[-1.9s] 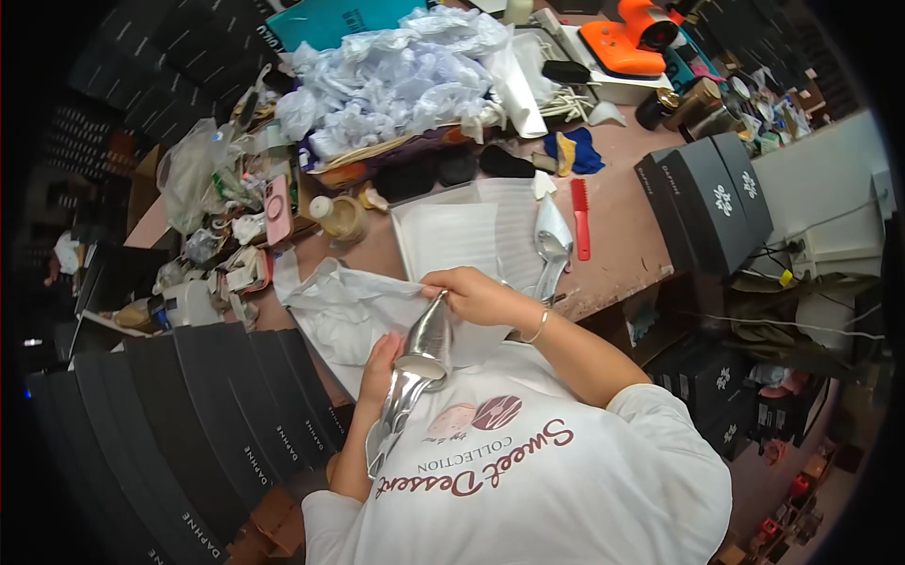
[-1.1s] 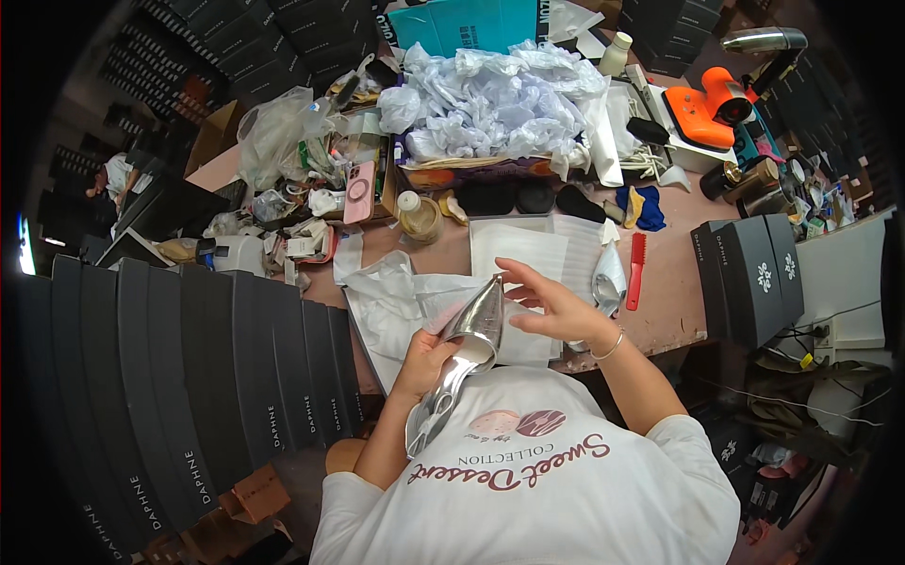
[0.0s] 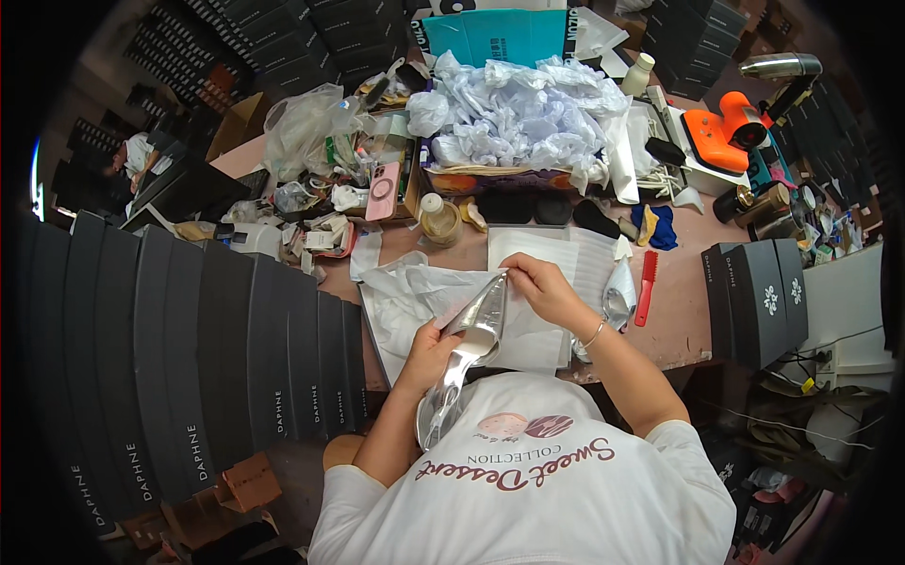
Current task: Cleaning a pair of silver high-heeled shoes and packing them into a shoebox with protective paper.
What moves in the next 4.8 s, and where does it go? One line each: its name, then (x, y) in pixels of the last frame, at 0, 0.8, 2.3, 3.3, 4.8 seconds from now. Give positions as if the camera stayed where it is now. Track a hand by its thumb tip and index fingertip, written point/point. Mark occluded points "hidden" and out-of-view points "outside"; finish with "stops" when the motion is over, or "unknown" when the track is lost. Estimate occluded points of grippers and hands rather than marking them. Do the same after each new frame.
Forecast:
silver high-heeled shoe: (467, 353) (453, 362) (471, 350) (474, 326) (475, 336)
small white tissue sheet: (461, 292) (471, 305) (455, 288) (480, 248) (464, 280)
left hand: (461, 340)/(469, 307) (460, 318)/(462, 285) (435, 301)/(441, 284) (470, 294)/(451, 268) (468, 301)/(460, 276)
right hand: (511, 273)/(502, 269) (495, 313)/(471, 278) (462, 335)/(457, 323) (515, 232)/(496, 241) (480, 335)/(466, 324)

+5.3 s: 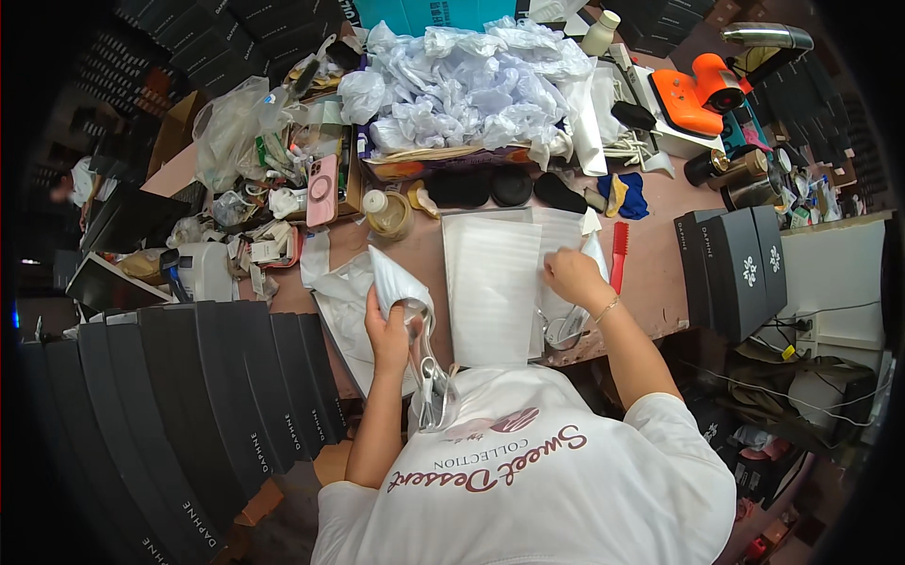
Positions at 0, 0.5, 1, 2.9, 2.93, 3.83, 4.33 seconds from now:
silver high-heeled shoe: (417, 332) (427, 336) (440, 328) (431, 330) (441, 323) (565, 334) (528, 351)
small white tissue sheet: (396, 280) (427, 281) (417, 277) (456, 282) (467, 273) (574, 276) (491, 315)
white ribbed protective sheet: (495, 282) (458, 342) (486, 276) (537, 305) stops
left hand: (402, 299)/(389, 278) (424, 298)/(423, 278) (423, 298)/(408, 277) (420, 332)/(413, 293) (429, 329)/(422, 289) (529, 371)/(536, 353) (506, 389)/(508, 367)
right hand: (544, 289)/(546, 272) (458, 335)/(448, 328) (502, 269)/(494, 255) (616, 375)/(617, 368) (635, 378)/(640, 366) (589, 389)/(563, 341) (568, 336)/(516, 359)

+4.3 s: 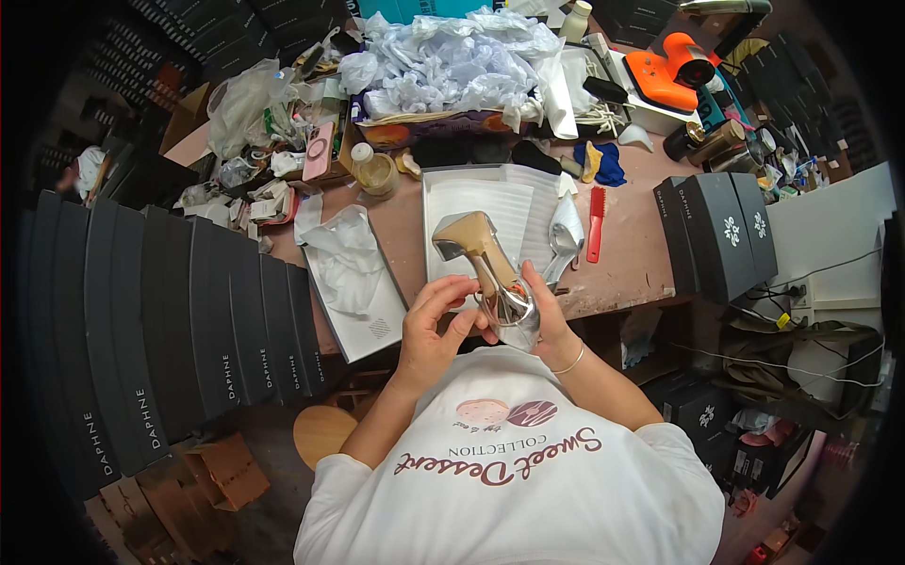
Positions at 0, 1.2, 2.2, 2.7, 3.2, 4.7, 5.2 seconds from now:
silver high-heeled shoe: (488, 271) (485, 245) (447, 308) (461, 291) (478, 291) hidden hidden
small white tissue sheet: (451, 233) (435, 210) hidden hidden hidden hidden hidden
white fabric shoe bag: (346, 260) (317, 237) (406, 249) (403, 234) (450, 229) (474, 194) (596, 264)
white ribbed protective sheet: (488, 209) (488, 209) (488, 209) (488, 209) (488, 209) hidden (407, 244)
left hand: (466, 307)/(468, 286) (308, 257)/(305, 250) (398, 278)/(394, 258) (404, 275)/(409, 255) (391, 246)/(395, 234) (473, 272)/(456, 233) (409, 251)/(397, 256)
right hand: (529, 260)/(477, 281) (560, 281)/(482, 259) (484, 340)/(450, 303) (524, 325)/(455, 294) (493, 312)/(469, 290) (534, 259)/(543, 223) (607, 274)/(595, 254)

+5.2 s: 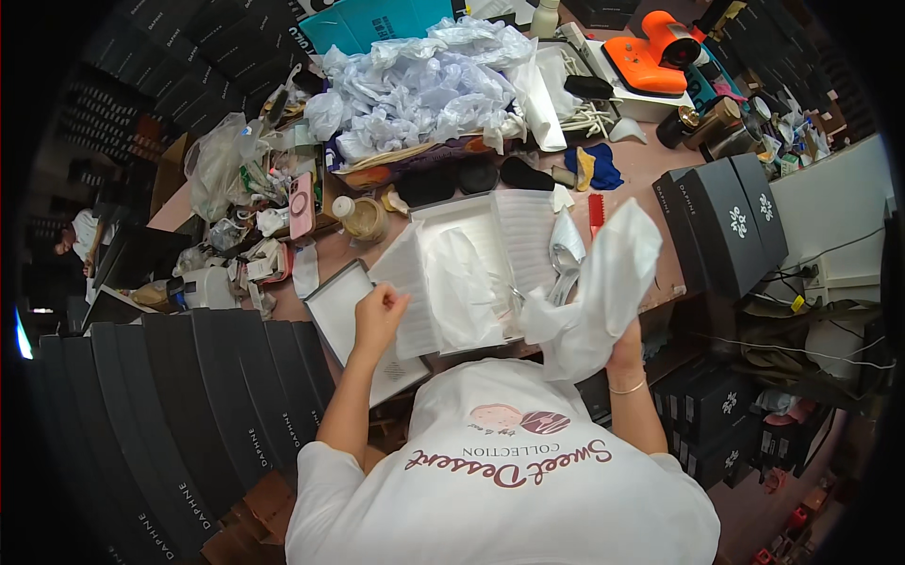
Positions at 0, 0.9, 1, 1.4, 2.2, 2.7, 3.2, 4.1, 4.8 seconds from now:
white fabric shoe bag: (601, 290) (471, 190) (516, 175) (526, 300) (536, 331) (559, 232) (447, 284) (436, 292) (414, 293)
white fabric shoe bag: (464, 290) (464, 290) (464, 290) (449, 283) (443, 279) (558, 301) (539, 350) (518, 322) (481, 315)
white ribbed protective sheet: (406, 290) (388, 317) (388, 321) (372, 317) (379, 296) (362, 310) (360, 311) (366, 312) (363, 320)
left hand: (409, 297)/(399, 304) (380, 339)/(378, 320) (385, 339)/(377, 311) (384, 332)/(360, 288) (369, 330)/(350, 289) (364, 328)/(350, 293) (357, 330)/(344, 297) (377, 341)/(366, 315) (379, 342)/(367, 316)
right hand: (613, 301)/(599, 278) (559, 190)/(563, 175) (542, 239)/(538, 209) (463, 314)/(473, 304) (460, 320)/(473, 310) (595, 266)/(591, 244) (500, 308)/(504, 301) (475, 278)/(469, 265) (462, 238)/(468, 238)

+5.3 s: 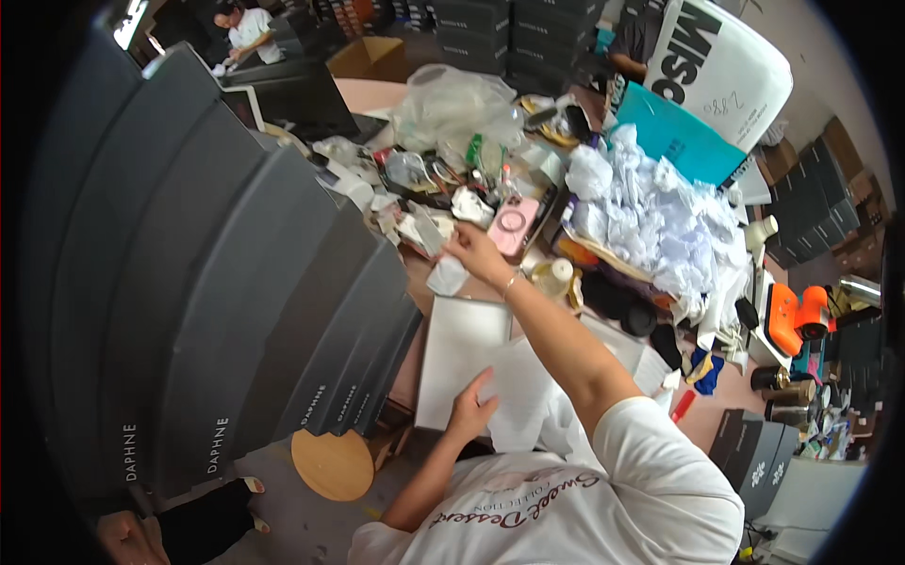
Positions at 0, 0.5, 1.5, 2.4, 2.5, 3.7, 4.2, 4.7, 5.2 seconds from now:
silver high-heeled shoe: (651, 416) (651, 416) (651, 416) (651, 416) (651, 416) (588, 382) (569, 390) (661, 417) (587, 481)
white fabric shoe bag: (566, 424) (587, 429) (559, 396) (598, 409) (557, 375) (592, 343) (581, 349) (573, 372) (590, 379)
white ribbed protective sheet: (520, 395) (594, 407) (601, 412) (679, 416) stops
left hand: (492, 395)/(486, 363) (529, 404)/(523, 362) (539, 424)/(542, 417) (578, 381)/(589, 375) (543, 353)/(549, 335) (576, 395)/(578, 404) (565, 402)/(568, 411) (536, 445)/(556, 425) (571, 394)/(574, 388)
right hand: (445, 251)/(451, 235) (607, 435)/(623, 417) (538, 399)/(544, 393) (652, 395)/(646, 395) (658, 416)/(668, 403) (588, 454)/(590, 440) (593, 454)/(602, 431) (673, 482)/(673, 451) (655, 498)/(625, 493)

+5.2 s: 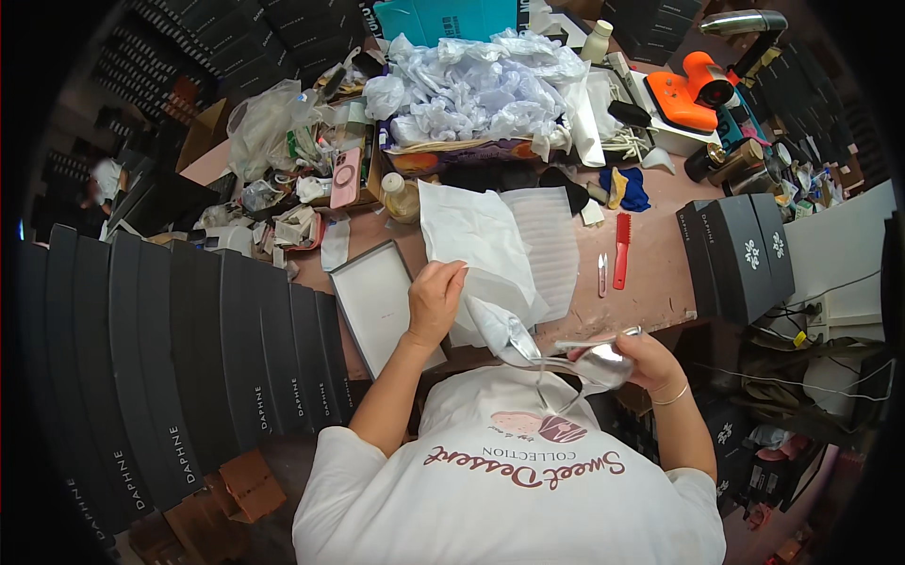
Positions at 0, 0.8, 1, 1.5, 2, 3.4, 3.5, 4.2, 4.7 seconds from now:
silver high-heeled shoe: (544, 353) (560, 281) (565, 282) hidden hidden hidden hidden hidden hidden
white fabric shoe bag: (478, 254) (488, 250) (486, 248) (565, 249) (575, 242) (469, 267) (471, 266) (482, 272) hidden
white ribbed protective sheet: (544, 247) (544, 247) (544, 247) (544, 247) (544, 247) (508, 259) (513, 253) (478, 270) hidden
gray shoebox lid: (379, 304) (379, 304) (379, 304) (379, 304) (379, 304) (379, 304) (379, 304) (407, 308) (477, 276)
left hand: (465, 278)/(465, 271) (518, 266)/(518, 257) (526, 259)/(526, 250) (591, 337)/(609, 318) (535, 319)/(519, 275) (510, 280)/(487, 261) (508, 280)/(487, 260) (421, 400)/(427, 401) (447, 313)/(434, 302)
right hand: (618, 334)/(584, 344) (632, 268)/(586, 265) (633, 272)/(585, 267) (599, 302)/(582, 271) (531, 296)/(532, 268) (538, 336)/(532, 321) (545, 336)/(537, 322) (485, 320)/(481, 286) (509, 275)/(514, 272)

